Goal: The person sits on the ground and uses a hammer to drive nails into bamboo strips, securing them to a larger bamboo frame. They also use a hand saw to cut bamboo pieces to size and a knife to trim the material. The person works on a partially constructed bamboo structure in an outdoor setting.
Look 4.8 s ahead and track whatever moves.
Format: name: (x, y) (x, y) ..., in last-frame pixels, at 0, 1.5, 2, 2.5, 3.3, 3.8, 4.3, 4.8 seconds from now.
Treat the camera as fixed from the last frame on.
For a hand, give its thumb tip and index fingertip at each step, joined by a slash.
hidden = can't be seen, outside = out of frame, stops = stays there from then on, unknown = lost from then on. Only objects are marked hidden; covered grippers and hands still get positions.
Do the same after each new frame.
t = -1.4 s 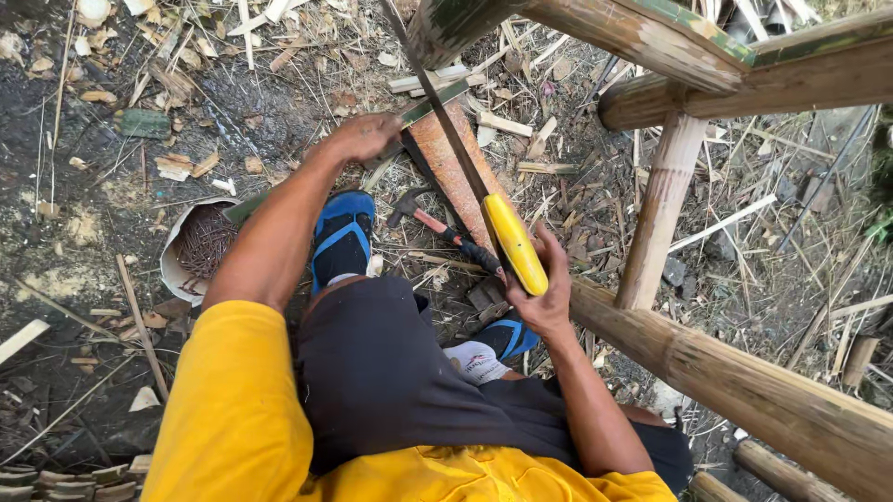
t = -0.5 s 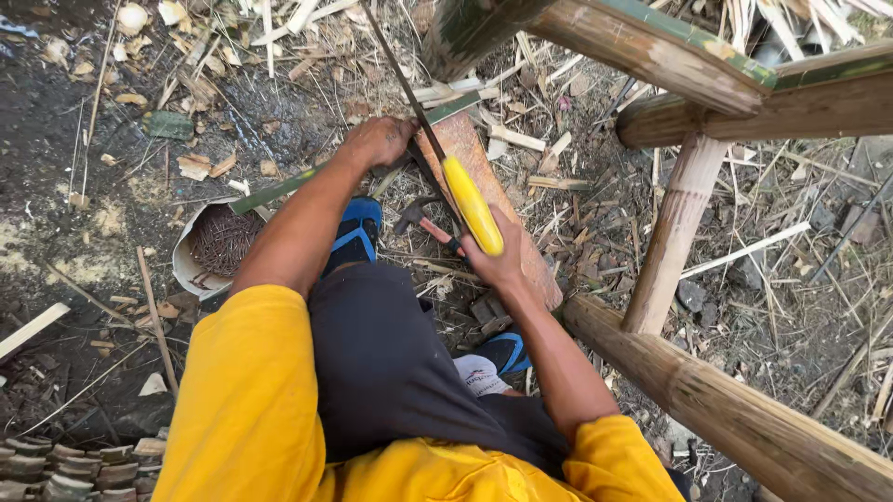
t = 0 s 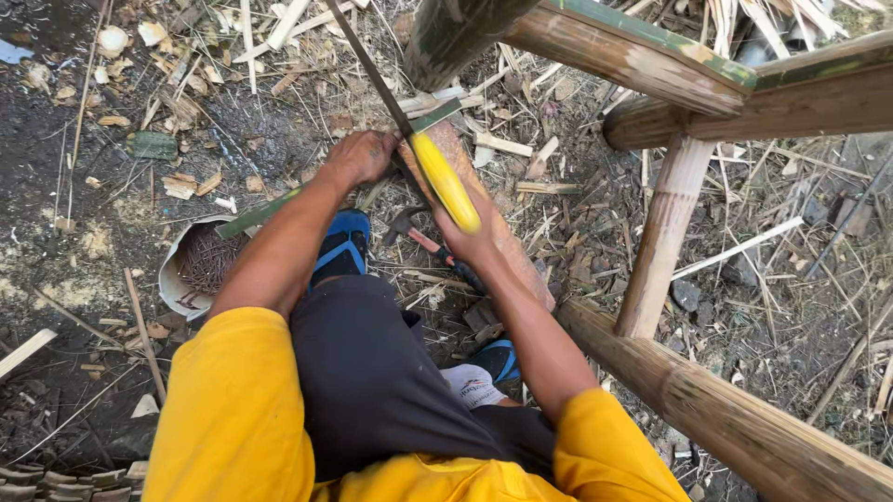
hand saw with yellow handle: (406, 128) (425, 141) (443, 180) (463, 248) (435, 187) (487, 194) (449, 217) (450, 229)
green bamboo strip: (342, 166) (299, 190) (284, 215) (282, 214) (280, 202) (303, 131) (356, 159) (336, 187)
left hand: (394, 129)/(380, 151) (383, 156)/(378, 140) (399, 139)/(394, 160) (393, 135)/(386, 157) (386, 141)/(385, 149) (304, 88)/(294, 76) (276, 181)/(294, 186) (396, 145)/(390, 152)
right hand: (444, 220)/(447, 204) (450, 212)/(452, 202) (468, 258)/(473, 253) (499, 330)/(504, 323) (461, 261)/(464, 254) (519, 293)/(524, 281) (477, 305)/(482, 298) (477, 310)/(482, 304)

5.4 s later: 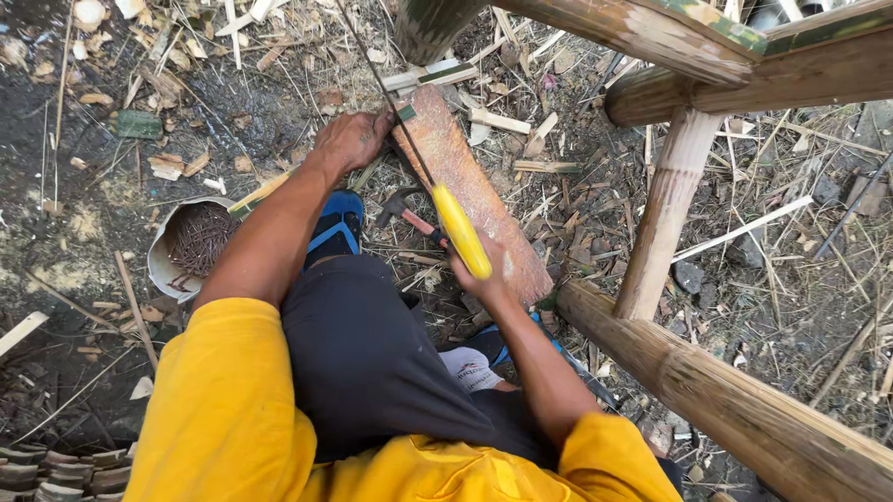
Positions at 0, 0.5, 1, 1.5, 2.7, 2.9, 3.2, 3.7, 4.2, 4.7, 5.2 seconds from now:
hand saw with yellow handle: (426, 173) (450, 208) (432, 140) (438, 157) (406, 140) (420, 173) (438, 190) (522, 269) (548, 196) (513, 181) (513, 181)
green bamboo strip: (322, 159) (324, 152) (325, 154) (341, 156) (367, 149) (362, 143) (363, 129) (344, 131) (260, 167) (255, 172) (322, 137)
claw hammer with red and black handle: (428, 230) (428, 230) (428, 230) (428, 230) (428, 230) (428, 230) (428, 230) (428, 230) (428, 230) (412, 229) (414, 247)
left hand: (388, 111)/(379, 133) (386, 104)/(372, 125) (391, 108)/(382, 121) (335, 153)/(334, 168) (386, 121)/(381, 132) (384, 114)/(374, 140) (388, 108)/(381, 122) (372, 127)/(358, 109) (290, 166)/(299, 135) (295, 180)/(307, 147) (349, 128)/(368, 117)
right hand: (454, 253)/(456, 243) (472, 277)/(473, 265) (458, 211)/(460, 203) (463, 236)/(467, 231) (444, 228)/(446, 215) (457, 252)/(460, 241) (472, 260)/(473, 249) (604, 383)/(613, 362) (521, 273)/(543, 264) (418, 245)/(427, 225) (421, 260)/(427, 247)

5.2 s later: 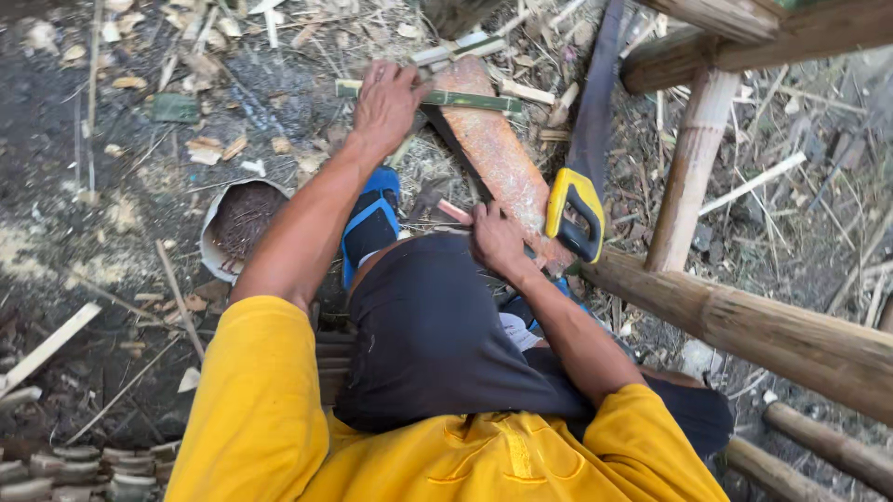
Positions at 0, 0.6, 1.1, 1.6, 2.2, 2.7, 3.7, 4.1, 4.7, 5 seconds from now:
green bamboo strip: (430, 98) (495, 87) (495, 87) (495, 87) (514, 96) (507, 100) (494, 111) (446, 80) (440, 86) (440, 86)
claw hammer with red and black handle: (463, 216) (480, 120) (467, 91) (465, 106) (462, 113) (479, 127) (458, 134) (471, 153) stops
left hand: (409, 98)/(425, 86) (379, 99)/(375, 56) (257, 215)/(255, 208) (255, 229)/(252, 230) (423, 85)/(426, 80) (420, 82)/(424, 75) (411, 80)/(417, 75) (345, 57)/(349, 54) (268, 242)/(255, 233) (251, 235)/(245, 224)
right hand: (476, 226)/(480, 214) (466, 124)/(486, 109) (452, 95)/(469, 88) (453, 110)/(472, 104) (453, 117)/(471, 111) (480, 146)/(487, 117) (464, 149)/(466, 152) (474, 166)/(480, 166) stops

